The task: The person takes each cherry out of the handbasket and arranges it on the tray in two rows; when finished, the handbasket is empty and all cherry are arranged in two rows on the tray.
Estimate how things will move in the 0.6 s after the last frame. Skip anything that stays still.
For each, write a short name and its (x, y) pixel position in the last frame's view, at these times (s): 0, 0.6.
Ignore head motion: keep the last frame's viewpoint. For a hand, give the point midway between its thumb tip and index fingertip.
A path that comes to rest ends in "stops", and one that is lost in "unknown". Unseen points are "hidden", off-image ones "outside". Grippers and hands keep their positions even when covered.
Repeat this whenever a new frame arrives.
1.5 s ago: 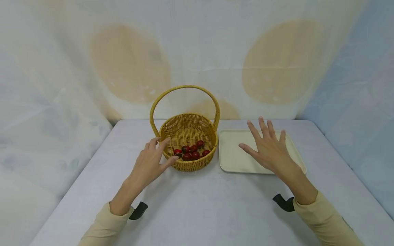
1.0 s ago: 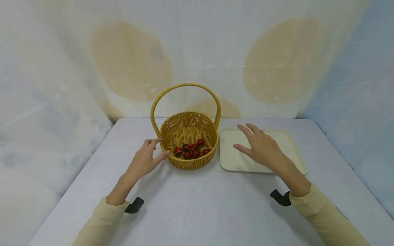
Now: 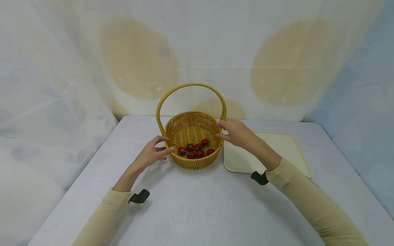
right hand: (217, 133) (207, 134)

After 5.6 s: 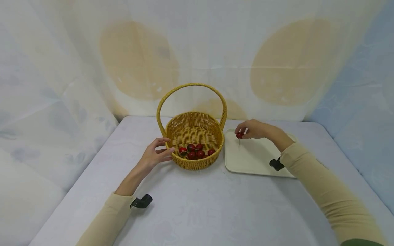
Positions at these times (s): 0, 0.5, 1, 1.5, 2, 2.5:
right hand: (240, 136) (236, 139) (236, 139) (237, 135) (230, 135) (218, 136)

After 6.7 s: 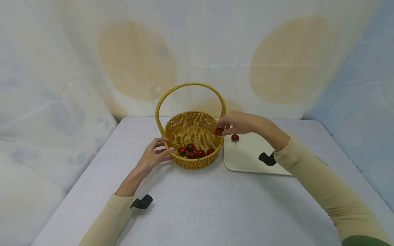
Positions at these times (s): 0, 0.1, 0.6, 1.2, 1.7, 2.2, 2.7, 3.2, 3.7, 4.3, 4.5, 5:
red cherry: (219, 131) (222, 131) (239, 134) (246, 138) stops
right hand: (220, 133) (223, 134) (240, 136) (247, 139) (247, 138) (246, 138) (244, 138) (245, 138) (245, 139) (242, 132) (236, 128) (219, 130)

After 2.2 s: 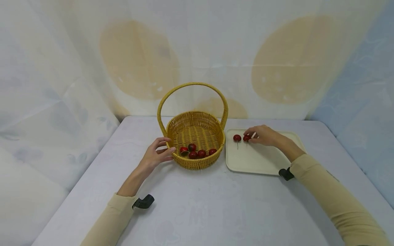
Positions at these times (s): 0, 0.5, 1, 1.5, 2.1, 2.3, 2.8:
right hand: (248, 138) (246, 139) (247, 139) (247, 139) (244, 132) (238, 129) (221, 130)

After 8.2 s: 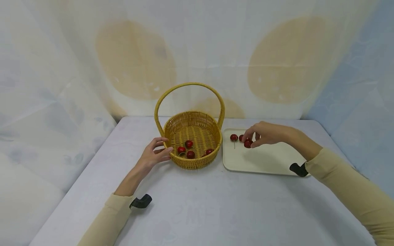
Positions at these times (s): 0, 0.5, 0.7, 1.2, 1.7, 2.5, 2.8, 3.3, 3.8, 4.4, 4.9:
red cherry: (248, 143) (262, 146) (265, 147) (261, 147) (259, 143) (257, 140) (254, 139) stops
right hand: (248, 145) (262, 147) (265, 148) (261, 148) (257, 144) (256, 142) (253, 140) (251, 139) (251, 137) (243, 133) (230, 132)

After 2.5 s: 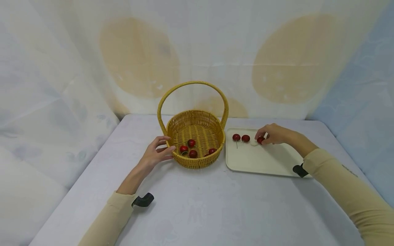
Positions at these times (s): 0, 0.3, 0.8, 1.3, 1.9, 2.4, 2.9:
right hand: (260, 142) (256, 140) (254, 139) (255, 137) (247, 133) (234, 132) (225, 132)

